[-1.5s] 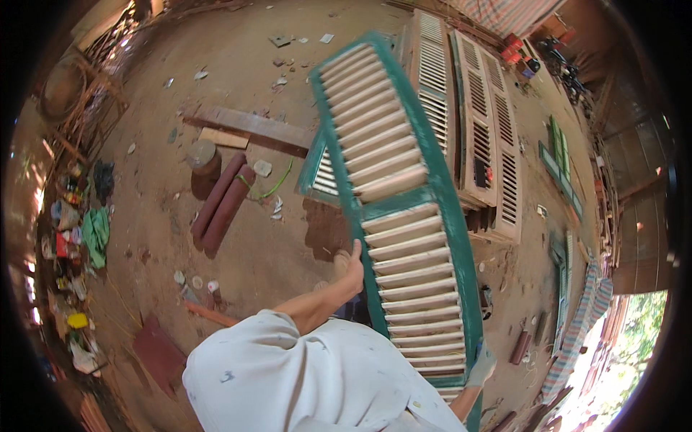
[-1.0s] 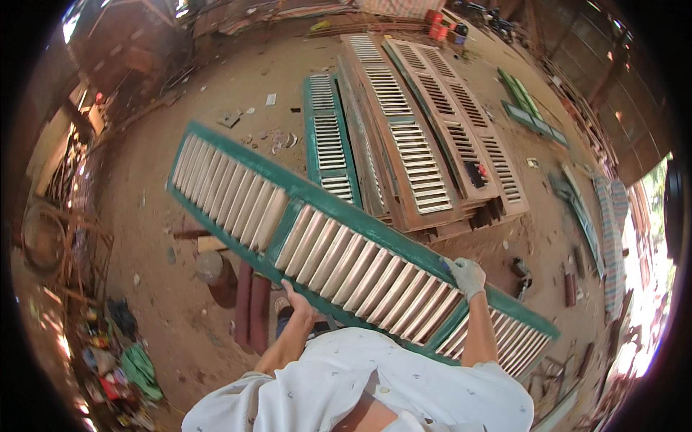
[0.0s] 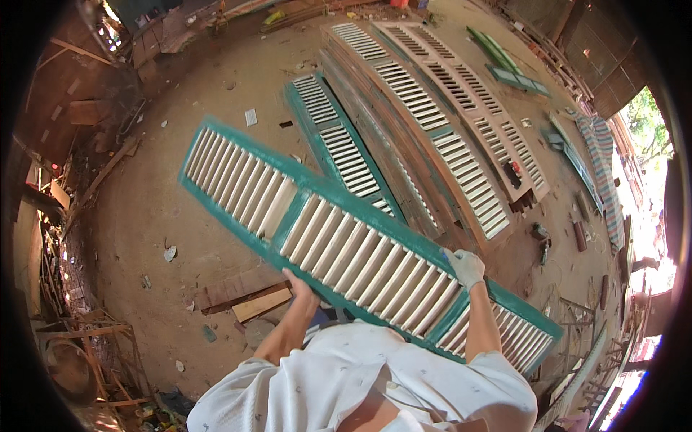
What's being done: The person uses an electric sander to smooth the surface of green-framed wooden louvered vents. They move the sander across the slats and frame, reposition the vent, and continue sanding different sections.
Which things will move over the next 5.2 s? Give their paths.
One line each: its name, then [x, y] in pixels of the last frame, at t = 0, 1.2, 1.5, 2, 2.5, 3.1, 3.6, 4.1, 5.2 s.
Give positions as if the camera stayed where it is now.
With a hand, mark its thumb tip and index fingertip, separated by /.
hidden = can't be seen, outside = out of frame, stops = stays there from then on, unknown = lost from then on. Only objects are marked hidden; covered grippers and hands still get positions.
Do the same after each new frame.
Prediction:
green-framed louvered shutter: [368, 265] [335, 164] [335, 166] [335, 163] [339, 165] [345, 165] stops
left hand: [284, 267]/[304, 259] [295, 151]/[303, 159] [295, 154]/[302, 166] [298, 159]/[298, 173] [310, 168]/[305, 186] [296, 194]/[292, 196] [320, 244]/[312, 238] [348, 287]/[339, 282] [493, 394]/[487, 393]
right hand: [444, 250]/[453, 265] [393, 189]/[397, 204] [389, 188]/[390, 204] [389, 190]/[392, 194] [314, 255]/[310, 262] [332, 248]/[333, 259] [325, 299]/[322, 299] [347, 400]/[342, 398] [449, 428]/[447, 425]

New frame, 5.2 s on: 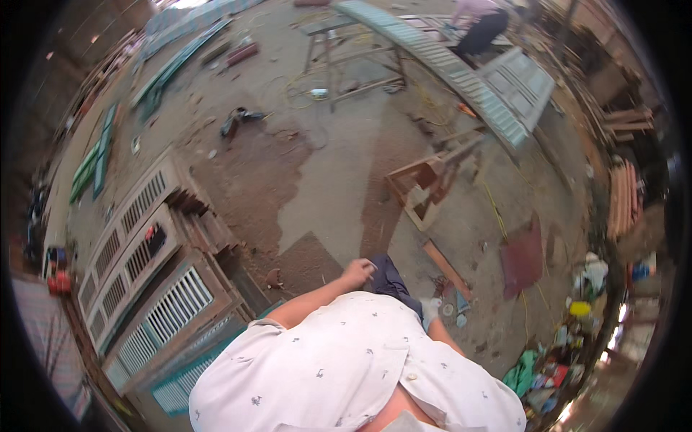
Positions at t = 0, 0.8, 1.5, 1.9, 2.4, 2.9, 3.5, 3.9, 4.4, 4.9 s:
electric sander: [230, 125] [230, 125] [230, 125] [230, 125] [230, 125] [222, 130] [242, 81] [293, 80] [368, 106] [457, 120]
left hand: [375, 268]/[375, 270] [193, 55]/[191, 55] [141, 21]/[138, 18] [128, 28]/[125, 27] [215, 124]/[213, 131] [204, 135]/[203, 139] [207, 139]/[208, 141] [217, 114]/[214, 115] [293, 91]/[294, 93] [400, 70]/[405, 70]
right hand: [421, 293]/[416, 296] [361, 78]/[362, 80] outside outside [226, 98]/[230, 100] [227, 127]/[229, 127] [236, 84]/[242, 88] [290, 83]/[294, 87] [358, 105]/[361, 114] [446, 116]/[448, 128]

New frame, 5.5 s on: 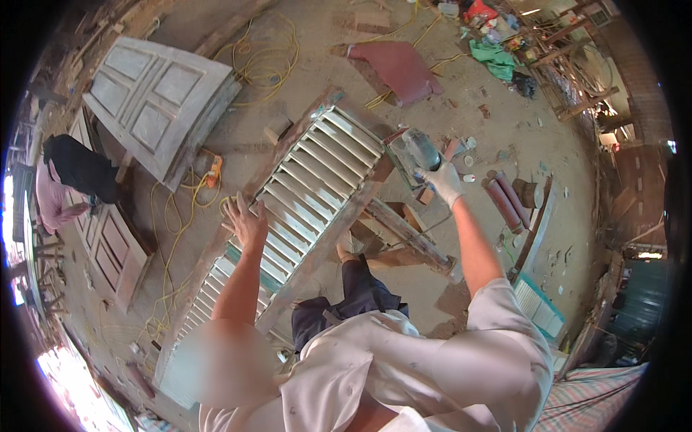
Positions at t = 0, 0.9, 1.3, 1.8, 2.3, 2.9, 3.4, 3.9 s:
electric sander: [415, 154] [413, 144] [360, 106] [413, 148] [320, 88] [409, 145] [339, 95] [410, 142]
left hand: [262, 205]/[239, 194] [270, 212]/[253, 197] [270, 211]/[252, 196] [271, 213]/[254, 197] [265, 216]/[249, 200] [269, 212]/[252, 197] stops
right hand: [416, 172]/[430, 156] [399, 140]/[410, 110] [339, 94]/[343, 69] [407, 144]/[409, 118] [312, 87]/[318, 69] [404, 142]/[406, 116] [331, 85]/[330, 65] [405, 138]/[409, 113]

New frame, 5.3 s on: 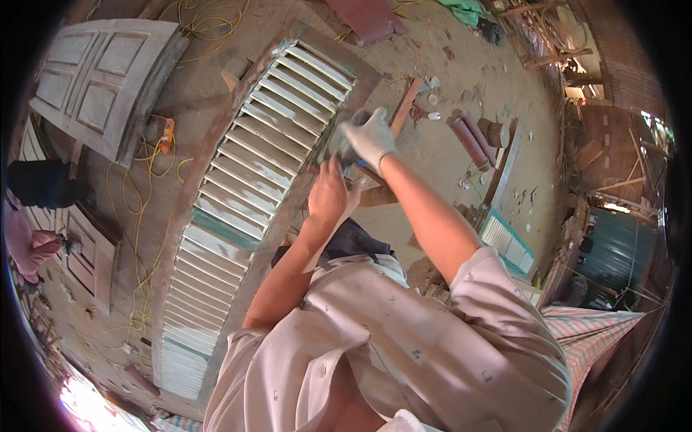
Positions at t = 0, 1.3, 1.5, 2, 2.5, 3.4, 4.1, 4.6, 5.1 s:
electric sander: [346, 146] [359, 128] [344, 178] [260, 287] [294, 227] [378, 88] [294, 228] [349, 140] [384, 89]
left hand: [353, 178]/[329, 157] [364, 153]/[346, 137] [341, 195]/[322, 171] [272, 300]/[258, 292] [294, 250]/[295, 245] [384, 115]/[381, 113] [304, 250]/[301, 246] [341, 168]/[339, 169] [383, 118]/[378, 119]
right hand: [345, 126]/[374, 119] [355, 106]/[360, 102] [335, 155]/[341, 140] [251, 293]/[258, 274] [293, 226]/[299, 215] [389, 74]/[382, 68] [294, 215]/[301, 210] [359, 105]/[362, 110] [386, 56]/[389, 59]

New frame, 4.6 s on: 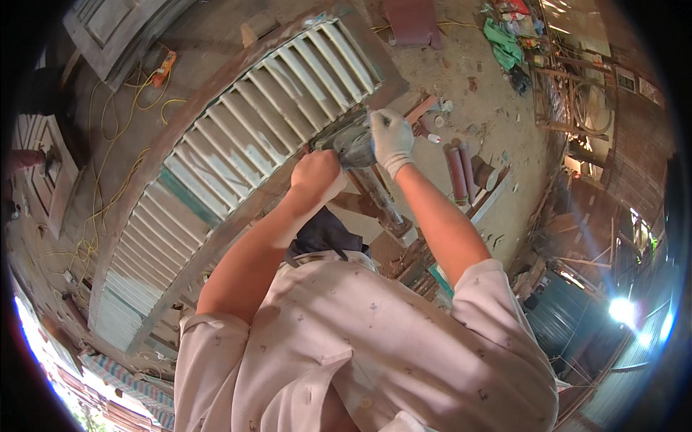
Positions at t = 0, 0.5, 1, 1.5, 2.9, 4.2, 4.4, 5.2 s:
electric sander: [348, 143] [402, 101] [282, 206] [194, 291] [166, 327] [158, 330] [163, 323] [232, 247]
left hand: [329, 170]/[326, 169] [391, 132]/[385, 130] [277, 234]/[277, 227] [196, 303]/[194, 298] [166, 333]/[166, 329] [165, 343]/[159, 338] [169, 335]/[165, 331] [231, 265]/[234, 263]
right hand: [372, 111]/[372, 116] [419, 69]/[419, 73] [291, 226]/[275, 193] [201, 307]/[190, 283] [173, 340]/[157, 328] [166, 349]/[156, 340] [170, 345]/[159, 334] [241, 257]/[227, 237]

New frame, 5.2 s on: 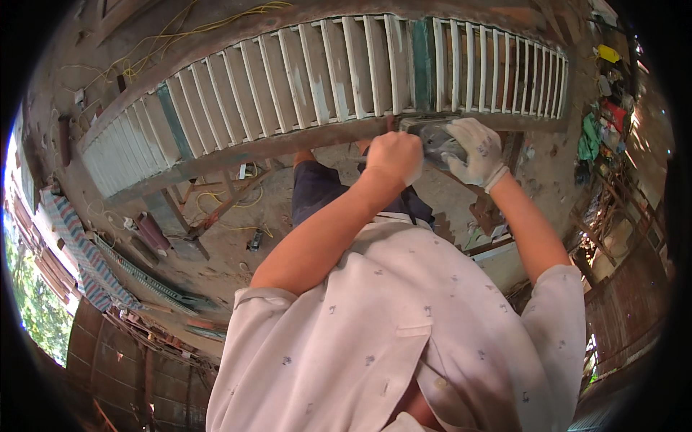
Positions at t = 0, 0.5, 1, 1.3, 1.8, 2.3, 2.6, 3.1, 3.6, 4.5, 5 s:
electric sander: [432, 140] [278, 163] [413, 148] [441, 140] [341, 150] [393, 144] [282, 167] [259, 168] [417, 145] [428, 116] [426, 76]
left hand: [403, 157]/[401, 157] [263, 182]/[260, 176] [376, 160]/[375, 158] [413, 149]/[409, 145] [326, 166]/[320, 165] [369, 162]/[366, 160] [265, 189]/[264, 187] [239, 190]/[239, 187] [385, 163]/[381, 163] [441, 152]/[432, 146] [454, 116]/[444, 109]
right hand: [443, 156]/[447, 128] [271, 188]/[289, 166] [418, 161]/[428, 135] [449, 152]/[456, 138] [347, 178]/[361, 147] [399, 160]/[401, 131] [279, 188]/[282, 156] [251, 189]/[262, 165] [431, 159]/[435, 137] [424, 88]/[426, 78] [415, 46]/[416, 43]

